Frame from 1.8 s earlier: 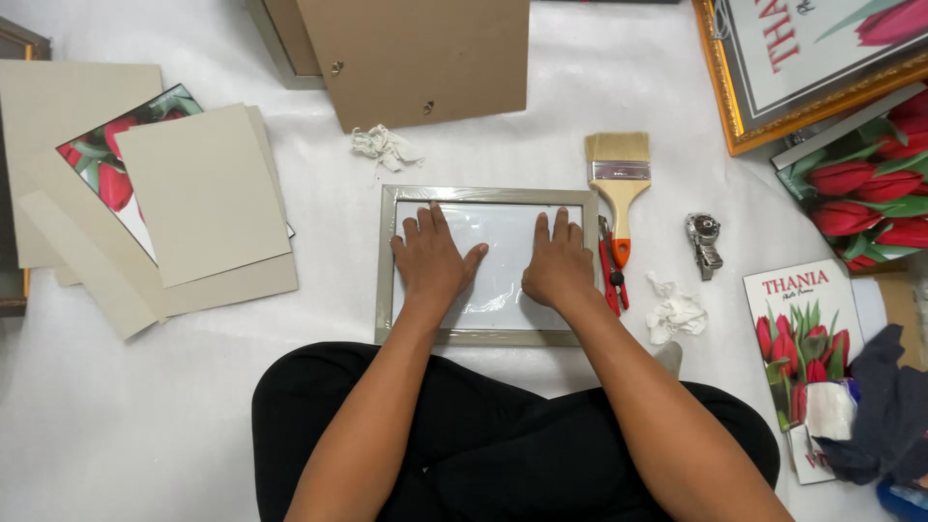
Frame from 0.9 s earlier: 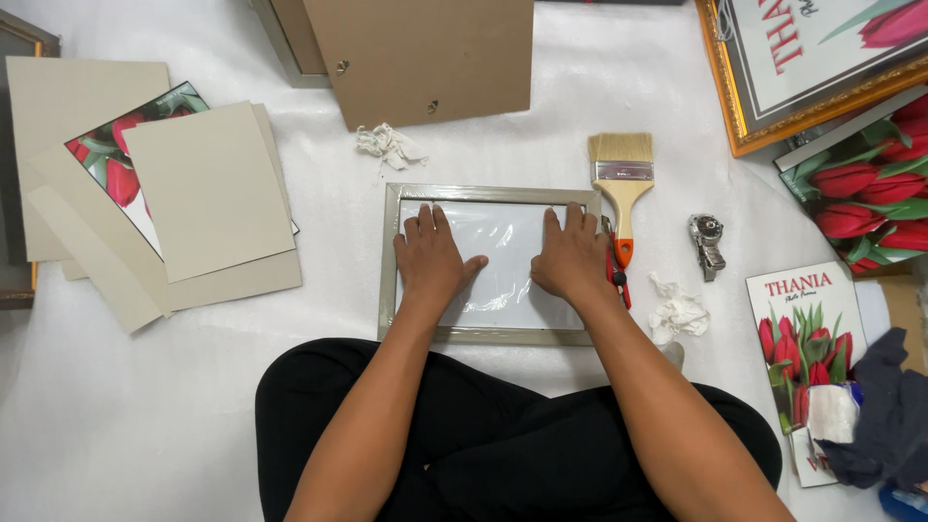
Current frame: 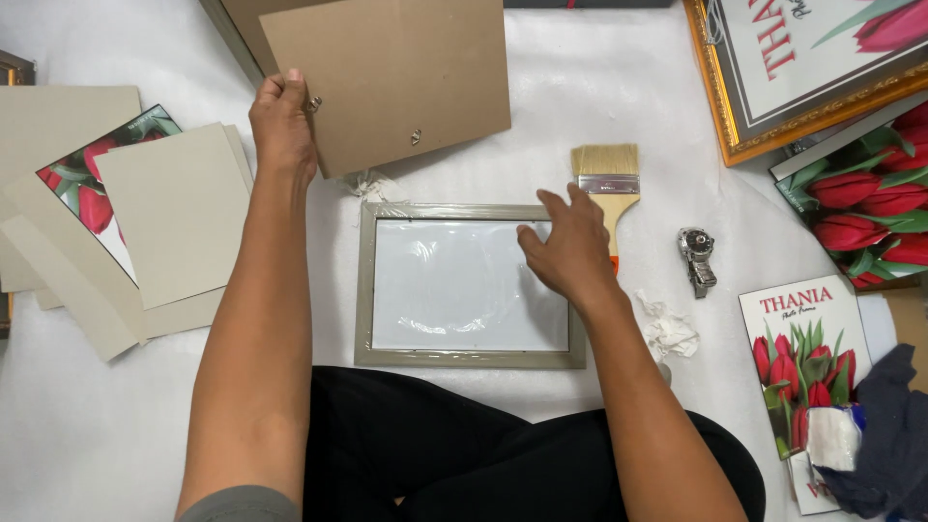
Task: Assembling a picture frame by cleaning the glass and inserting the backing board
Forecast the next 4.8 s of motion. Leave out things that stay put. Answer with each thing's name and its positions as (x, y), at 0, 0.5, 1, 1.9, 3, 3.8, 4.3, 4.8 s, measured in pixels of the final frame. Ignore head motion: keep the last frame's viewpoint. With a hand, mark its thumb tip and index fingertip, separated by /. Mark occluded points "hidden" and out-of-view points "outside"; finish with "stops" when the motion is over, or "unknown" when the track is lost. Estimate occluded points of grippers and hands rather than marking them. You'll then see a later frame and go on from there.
brown backing board: (392, 75) (489, 191) (555, 144) (495, 255) (464, 280) (470, 287) (473, 291) (473, 295)
left hand: (293, 72)/(305, 83) (483, 149)/(474, 147) (369, 210)/(360, 190) (499, 401)/(507, 335) (513, 390)/(496, 349) (499, 345)/(497, 295) (501, 383)/(499, 299) (505, 384)/(495, 306)
right hand: (525, 232)/(543, 196) (530, 237)/(594, 141) (612, 187)/(598, 163) (538, 229)/(535, 221) (505, 253)/(495, 222) (498, 261)/(489, 232) (501, 271)/(498, 231) (511, 272)/(507, 242)

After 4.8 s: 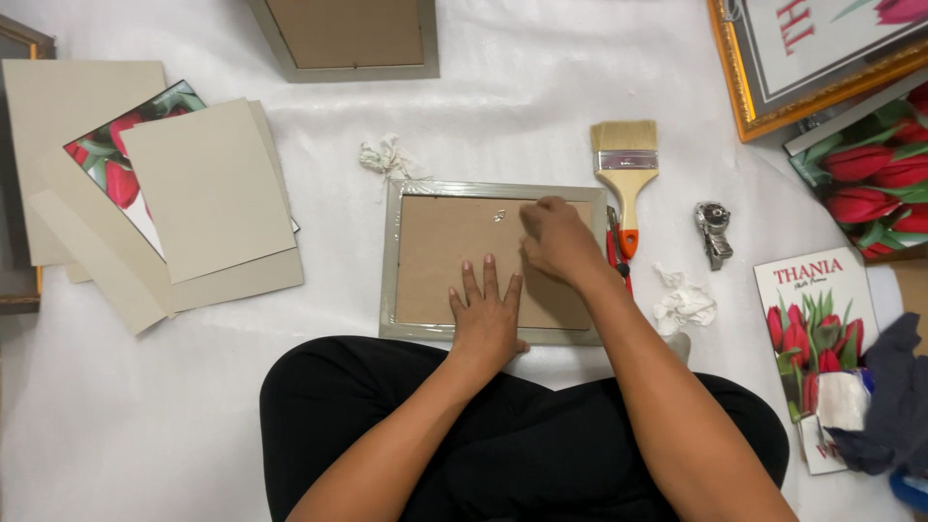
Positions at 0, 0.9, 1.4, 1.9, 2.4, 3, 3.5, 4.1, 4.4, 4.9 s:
left hand: (524, 349)/(514, 275) (403, 264)/(399, 263) (410, 264)/(390, 250) (432, 250)/(391, 225) (426, 247)/(385, 233) (427, 229)/(400, 214) (399, 262)/(386, 241) (406, 293)/(395, 257) (409, 295)/(400, 262) (430, 324)/(398, 257)
right hand: (530, 242)/(525, 213) (604, 271)/(596, 256) (609, 268)/(608, 256) (628, 247)/(647, 249) (602, 233)/(619, 237) (585, 216)/(617, 168) (615, 274)/(603, 264) (591, 295)/(589, 259) (590, 292)/(579, 263) (553, 325)/(563, 308)

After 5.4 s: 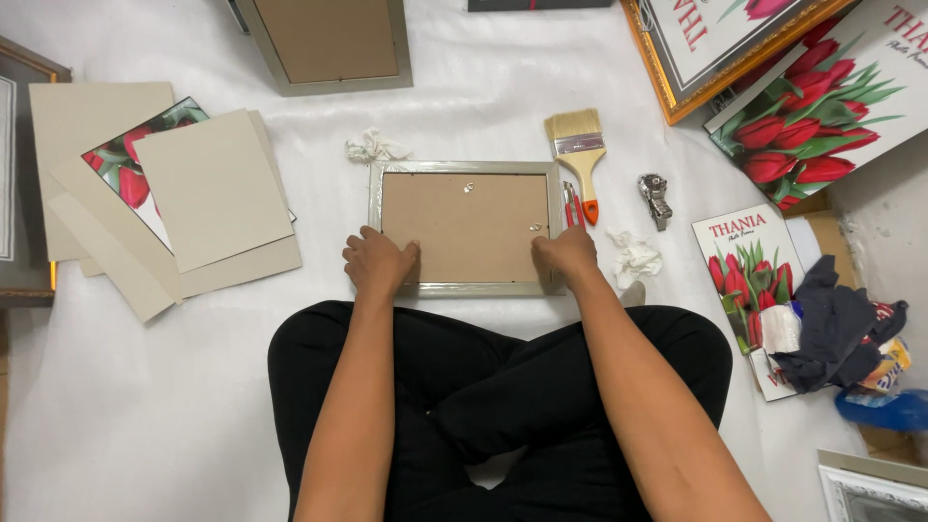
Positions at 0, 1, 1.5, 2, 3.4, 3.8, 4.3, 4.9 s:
white picture frame with grey back: (465, 228) (517, 150) (502, 116) (476, 113) (467, 144) (461, 143) (464, 149) (475, 141)
brown backing board: (465, 228) (514, 150) (493, 102) hidden hidden hidden hidden hidden
wide paintbrush with orange tip: (580, 155) (580, 155) (580, 155) (576, 149) (554, 161) (517, 203) (507, 234) (595, 94)
left hand: (413, 245)/(365, 235) (471, 202)/(436, 200) (527, 128)/(495, 82) (485, 122)/(468, 76) (483, 117)/(464, 81) (475, 125)/(455, 88) (478, 123)/(458, 89) (491, 136)/(466, 96)
right hand: (538, 245)/(566, 239) (592, 154)/(593, 114) (540, 161)/(532, 153) (565, 201)/(578, 190) (626, 152)/(598, 139) (573, 190)/(549, 184) (546, 220)/(532, 219) (666, 113)/(639, 106)

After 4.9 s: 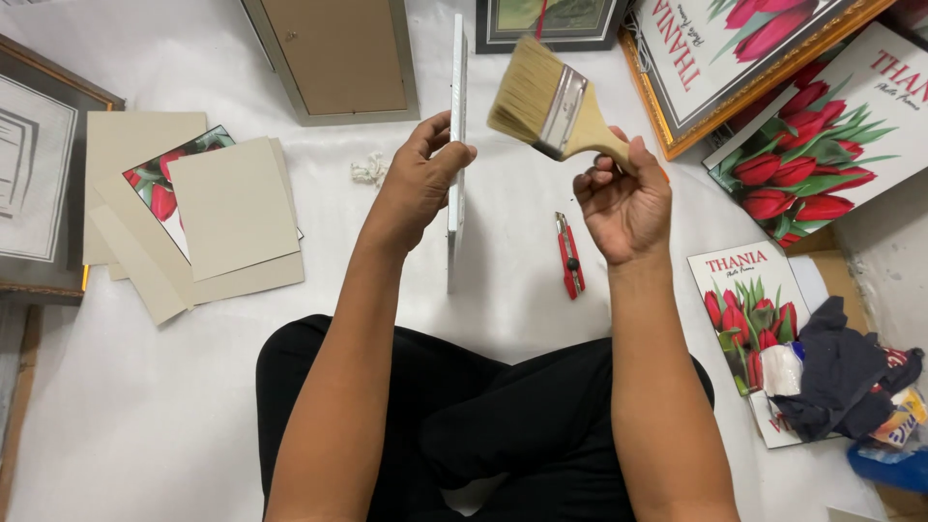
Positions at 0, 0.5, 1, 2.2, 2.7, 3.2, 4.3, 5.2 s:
white picture frame with grey back: (457, 160) (457, 148) (454, 148) (455, 149) (469, 166) (461, 171) (432, 155) (442, 160)
wide paintbrush with orange tip: (577, 122) (504, 188) (516, 202) (493, 191) (496, 287) (583, 182) (520, 185) (483, 241)
left hand: (467, 153)/(453, 120) (471, 155)/(452, 119) (460, 157)/(444, 124) (462, 153)/(451, 119) (482, 157)/(467, 120) (475, 158)/(462, 121) (415, 166)/(415, 120) (433, 172)/(430, 130)
right hand: (640, 138)/(616, 132) (543, 178)/(529, 183) (554, 183)/(546, 193) (511, 196)/(509, 190) (521, 286)/(513, 284) (646, 177)/(632, 168) (549, 184)/(548, 191) (514, 245)/(501, 238)

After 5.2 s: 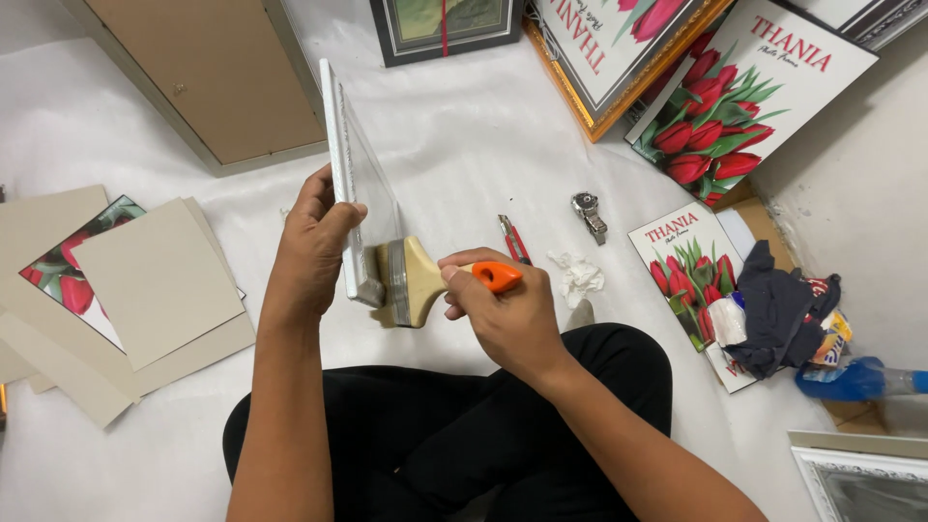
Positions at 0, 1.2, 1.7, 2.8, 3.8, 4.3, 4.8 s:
wide paintbrush with orange tip: (420, 280) (439, 191) (425, 214) (443, 267) (449, 101) (443, 192) (423, 234)
right hand: (452, 277)/(439, 271) (477, 185)/(464, 189) (446, 212)/(443, 210) (490, 254)/(474, 263) (516, 90)/(493, 98) (483, 178)/(472, 188) (437, 230)/(434, 236)

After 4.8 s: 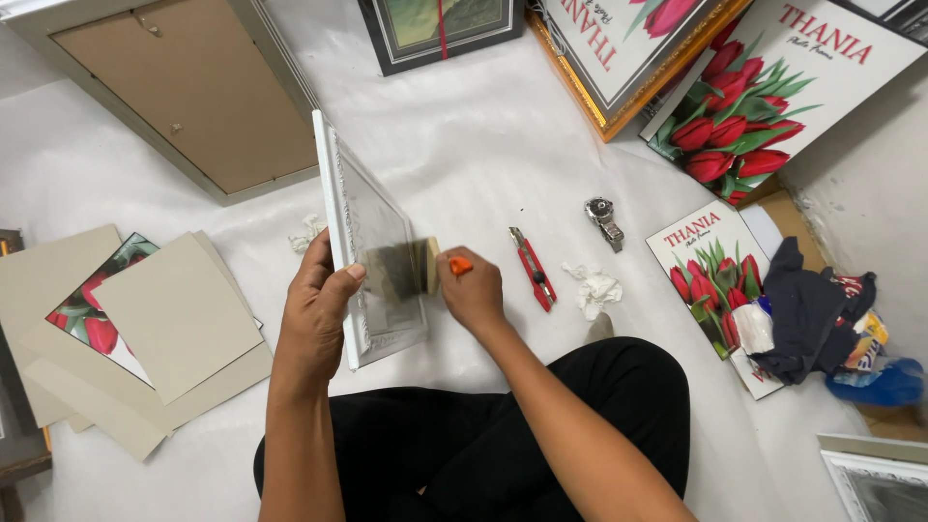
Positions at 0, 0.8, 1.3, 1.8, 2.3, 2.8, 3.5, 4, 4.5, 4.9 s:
white picture frame with grey back: (377, 249) (349, 273) (391, 274) (396, 269) (389, 271) (391, 271) (394, 268) (394, 269) (392, 266) (402, 266)
wide paintbrush with orange tip: (428, 265) (687, 300) (632, 336) stops
crumpled white tissue: (594, 290) (594, 290) (594, 290) (514, 287) (404, 239) (408, 263) (415, 299) (340, 232) (384, 300) (417, 351)
left hand: (355, 275)/(346, 221) (280, 308)/(290, 280) (322, 322)/(314, 284) (326, 306)/(320, 281) (288, 279)/(311, 285) (313, 275)/(323, 282) (313, 274)/(322, 283) (285, 270)/(317, 279) (320, 272)/(327, 276) (321, 277)/(327, 277)
right hand: (442, 260)/(439, 265) (651, 265)/(657, 268) (616, 308)/(617, 275) (523, 274)/(518, 264) (373, 276)/(393, 244) (343, 213)/(372, 193) (385, 336)/(423, 309) (333, 269)/(336, 235) (444, 268)/(472, 242) (433, 345)/(432, 347)

